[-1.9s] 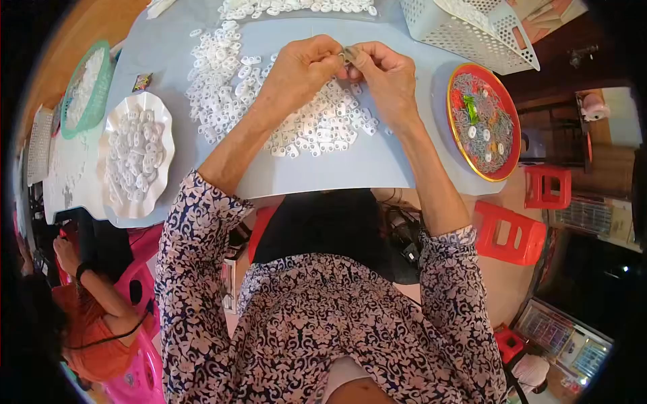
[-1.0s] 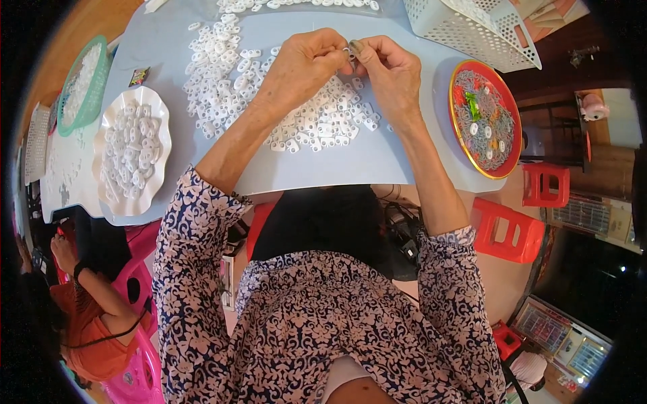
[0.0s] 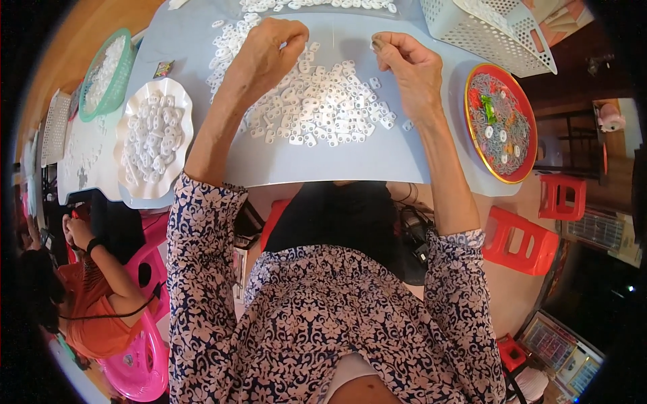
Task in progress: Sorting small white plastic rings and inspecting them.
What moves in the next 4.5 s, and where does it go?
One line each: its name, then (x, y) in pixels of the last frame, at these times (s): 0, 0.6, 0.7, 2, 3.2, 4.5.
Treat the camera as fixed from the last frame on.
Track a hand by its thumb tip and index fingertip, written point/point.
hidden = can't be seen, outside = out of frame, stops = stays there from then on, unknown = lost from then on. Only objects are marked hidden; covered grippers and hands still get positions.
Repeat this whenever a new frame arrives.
small white plastic insert: (372, 45) (371, 48) (371, 48) (371, 49) (367, 51) (352, 57)
left hand: (299, 37)/(294, 39) (294, 69)/(295, 68) (294, 64)/(294, 64) (271, 40)/(270, 41) (304, 47)/(305, 42) (340, 39)/(345, 39)
right hand: (378, 44)/(373, 41) (376, 45)/(371, 43) (376, 45)/(371, 42) (380, 43)/(374, 39) (374, 46)/(368, 44) (359, 56)/(357, 45)

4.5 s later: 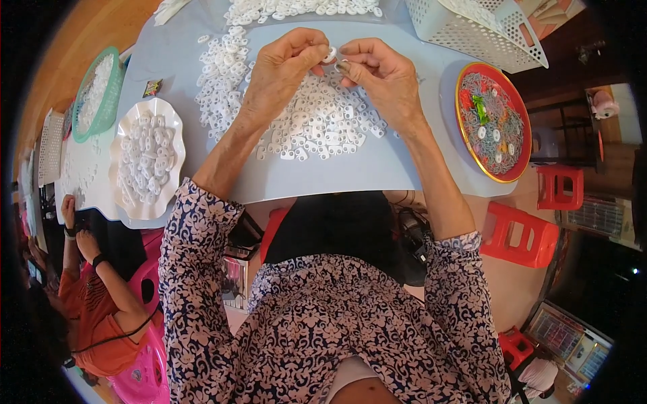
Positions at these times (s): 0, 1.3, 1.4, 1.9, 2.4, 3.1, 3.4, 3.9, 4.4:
white oval plastic ring: (330, 55) (333, 56) (336, 58) (339, 55) (339, 60) (341, 65) (341, 55) (340, 54) (325, 44)
left hand: (325, 50)/(331, 49) (326, 55)/(331, 69) (328, 57)/(329, 72) (327, 51)/(331, 69) (330, 55)/(325, 74) (332, 58)/(325, 79) (330, 52)/(328, 66) (331, 53)/(330, 63) (314, 41)/(317, 58)
right hand: (346, 65)/(342, 53) (347, 67)/(343, 51) (346, 68)/(342, 52) (347, 67)/(343, 50) (333, 78)/(336, 56) (335, 78)/(339, 62) (338, 67)/(337, 48) (342, 64)/(339, 48) (345, 71)/(341, 64)

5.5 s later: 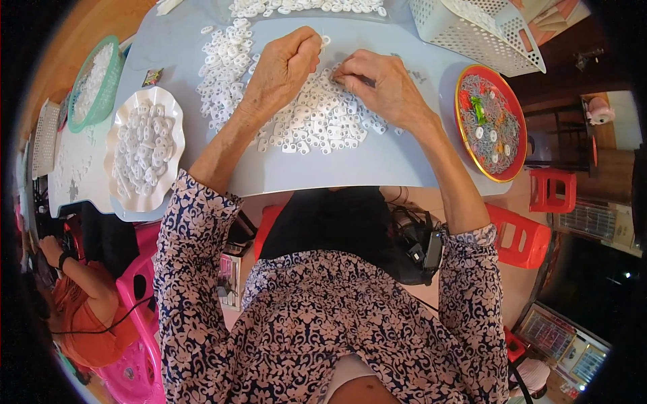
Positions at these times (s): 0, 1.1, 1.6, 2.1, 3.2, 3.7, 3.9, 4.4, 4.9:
white oval plastic ring: (325, 41) (332, 45) (339, 51) (341, 47) (345, 57) (349, 63) stops
left hand: (315, 39)/(313, 55) (323, 42)/(323, 66) (330, 50)/(328, 65) (333, 47)/(332, 65) (335, 53)/(339, 69) (337, 56)/(334, 75) (337, 57)/(332, 78) (338, 52)/(335, 72) (342, 58)/(339, 74)
right hand: (345, 84)/(343, 78) (344, 62)/(341, 64) (345, 62)/(342, 65) (348, 55)/(341, 63) (332, 75)/(342, 51) (335, 76)/(346, 58) (336, 76)/(350, 61) (339, 73)/(347, 56) (343, 74)/(354, 61)

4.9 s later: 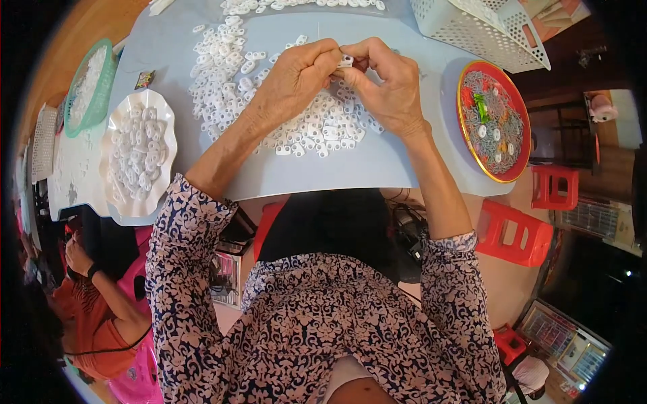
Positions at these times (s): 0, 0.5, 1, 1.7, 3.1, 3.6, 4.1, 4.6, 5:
white oval plastic ring: (347, 60) (344, 55) (358, 28) hidden hidden hidden hidden hidden hidden
left hand: (337, 54)/(334, 72) (336, 50)/(329, 70) (327, 61)/(327, 69) (368, 85)/(346, 79) (389, 154)/(374, 143) (386, 157)/(372, 146) (381, 151)/(370, 144) (382, 153)/(370, 144) (379, 156)/(369, 146)
right hand: (338, 72)/(350, 58) (341, 65)/(344, 53) (376, 31)/(374, 23) (254, 61)/(244, 44) (298, 46)/(292, 39) (325, 18)/(321, 10) outside (310, 26)/(310, 25) (330, 58)/(323, 52)

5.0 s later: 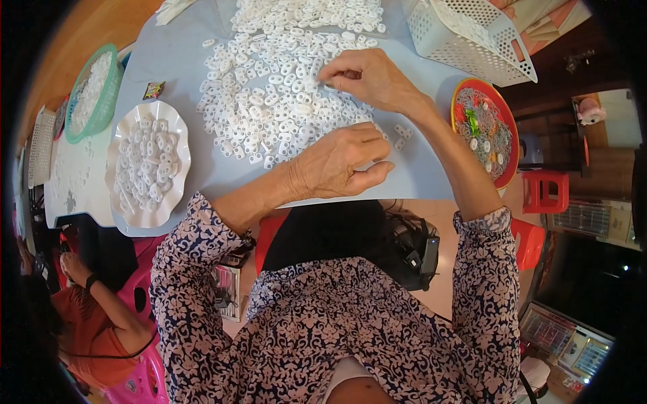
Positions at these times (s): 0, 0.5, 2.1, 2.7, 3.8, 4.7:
small white plastic insert: hidden hidden (345, 76) (329, 60) (314, 54) (317, 61)
left hand: (383, 170)/(374, 161) (381, 166)/(372, 160) (340, 83)/(343, 85) (326, 65)/(332, 73) (310, 58)/(315, 71) (313, 65)/(319, 76)
right hand: (336, 77)/(329, 71) (355, 74)/(352, 70) (356, 79)/(352, 82) (358, 63)/(356, 64) (364, 97)/(361, 91) (409, 75)/(409, 71)

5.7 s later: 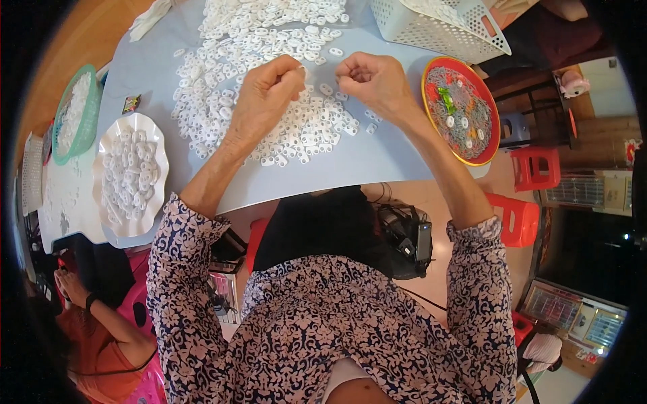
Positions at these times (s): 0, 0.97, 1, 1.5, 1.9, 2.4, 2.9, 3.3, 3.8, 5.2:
small white plastic insert: (301, 68) (312, 77) (312, 77) (314, 78) (313, 75) (314, 77) (319, 83) (315, 74) (336, 53) (334, 57)
left hand: (298, 73)/(302, 82) (306, 80)/(305, 92) (307, 80)/(305, 92) (309, 82)/(307, 91) (309, 82)/(309, 91) (310, 84)/(309, 90) (314, 87)/(313, 100) (309, 79)/(312, 90) (314, 85)/(315, 79) (316, 62)/(321, 66)
right hand: (345, 83)/(344, 80) (323, 72)/(321, 61) (324, 72)/(322, 60) (324, 76)/(322, 62) (323, 73)/(320, 69) (325, 71)/(321, 78) (324, 72)/(324, 81) (323, 72)/(321, 76) (340, 60)/(336, 57) (340, 61)/(335, 57)

